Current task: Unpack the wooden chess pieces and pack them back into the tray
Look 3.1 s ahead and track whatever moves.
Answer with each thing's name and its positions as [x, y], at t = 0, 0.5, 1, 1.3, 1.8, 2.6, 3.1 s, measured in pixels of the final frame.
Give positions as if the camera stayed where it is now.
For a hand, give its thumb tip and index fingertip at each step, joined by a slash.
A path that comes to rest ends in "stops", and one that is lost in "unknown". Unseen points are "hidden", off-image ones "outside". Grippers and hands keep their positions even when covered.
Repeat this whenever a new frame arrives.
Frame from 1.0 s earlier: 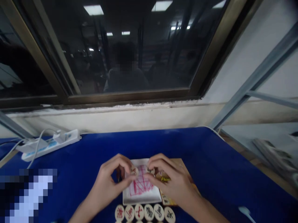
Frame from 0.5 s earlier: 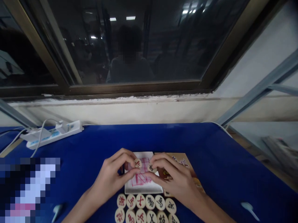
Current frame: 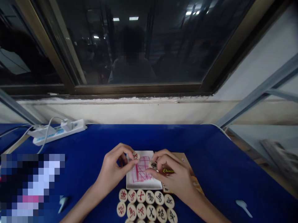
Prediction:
wooden chess piece, red soldier: [136, 157] [130, 154] [126, 157] [132, 162] [138, 170] [130, 174] [131, 179]
wooden chess piece, black elephant: [153, 165] [153, 161] [159, 157] [152, 166] [148, 171] [159, 175] [156, 181]
left hand: [137, 161]/[133, 161] [133, 156]/[129, 156] [126, 159]/[124, 159] [131, 165]/[129, 166] [139, 178]/[137, 173] [130, 177]/[131, 176] [127, 182]/[133, 174]
right hand: [149, 169]/[159, 173] [153, 167]/[159, 166] [157, 161]/[160, 158] [152, 171]/[154, 166] [148, 177]/[147, 168] [157, 177]/[155, 173] [156, 182]/[150, 182]

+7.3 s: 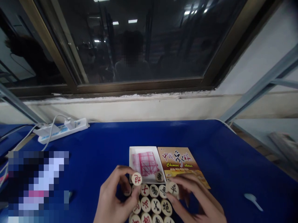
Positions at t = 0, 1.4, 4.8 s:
wooden chess piece, red cannon: [136, 179] [141, 174] [142, 176]
wooden chess piece, black soldier: [172, 189] [150, 173] [151, 176]
left hand: [133, 184]/[135, 177] [140, 168]/[142, 169] unknown
right hand: [172, 191]/[170, 183] [153, 172]/[149, 175] unknown

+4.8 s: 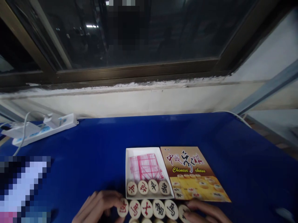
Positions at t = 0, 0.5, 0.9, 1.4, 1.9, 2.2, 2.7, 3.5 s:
wooden chess piece, red elephant: hidden hidden [101, 203] [131, 155] [140, 173] [141, 172] [142, 174] [132, 173]
wooden chess piece, black soldier: hidden hidden hidden [155, 152] [152, 170] [153, 172] [153, 172] [160, 172]

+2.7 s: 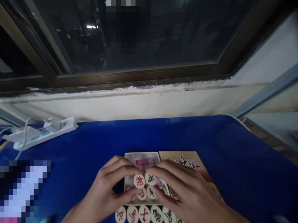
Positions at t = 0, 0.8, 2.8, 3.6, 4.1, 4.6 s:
wooden chess piece, red elephant: [139, 181] [131, 176] [132, 171] stops
wooden chess piece, black soldier: [151, 178] [158, 178] stops
wooden chess piece, red soldier: [121, 215] [121, 215] [123, 195] [138, 173] [139, 178] [141, 179]
wooden chess piece, black advisor: [181, 221] [181, 221] [175, 195] [147, 172] [148, 179] [150, 178]
left hand: [139, 187]/[142, 174] [122, 173]/[134, 171] [115, 206]/[120, 197] [130, 173]/[138, 166] [128, 174]/[138, 171] [129, 174]/[138, 170]
right hand: [156, 181]/[148, 177] [157, 180]/[149, 181] [177, 212]/[175, 211] [154, 177]/[144, 173] [158, 178]/[141, 170] [160, 174]/[144, 168]

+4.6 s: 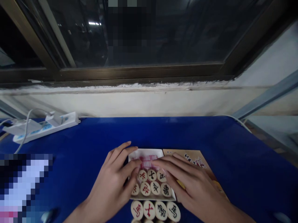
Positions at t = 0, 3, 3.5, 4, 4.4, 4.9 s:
wooden chess piece, red soldier: hidden hidden hidden [141, 194] [146, 163] [138, 162]
wooden chess piece, black soldier: hidden hidden hidden [186, 192] [161, 162] [158, 164]

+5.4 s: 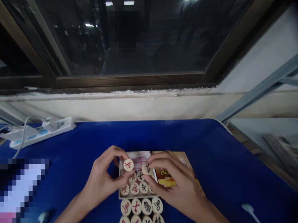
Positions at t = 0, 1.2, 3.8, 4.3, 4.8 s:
wooden chess piece, red soldier: [129, 165] [127, 165] [124, 159] [124, 159] hidden
wooden chess piece, black soldier: [147, 168] [144, 164] [147, 161] stops
left hand: [130, 164]/[129, 159] [126, 170]/[135, 163] unknown
right hand: [148, 168]/[149, 168] [145, 165]/[138, 162] unknown

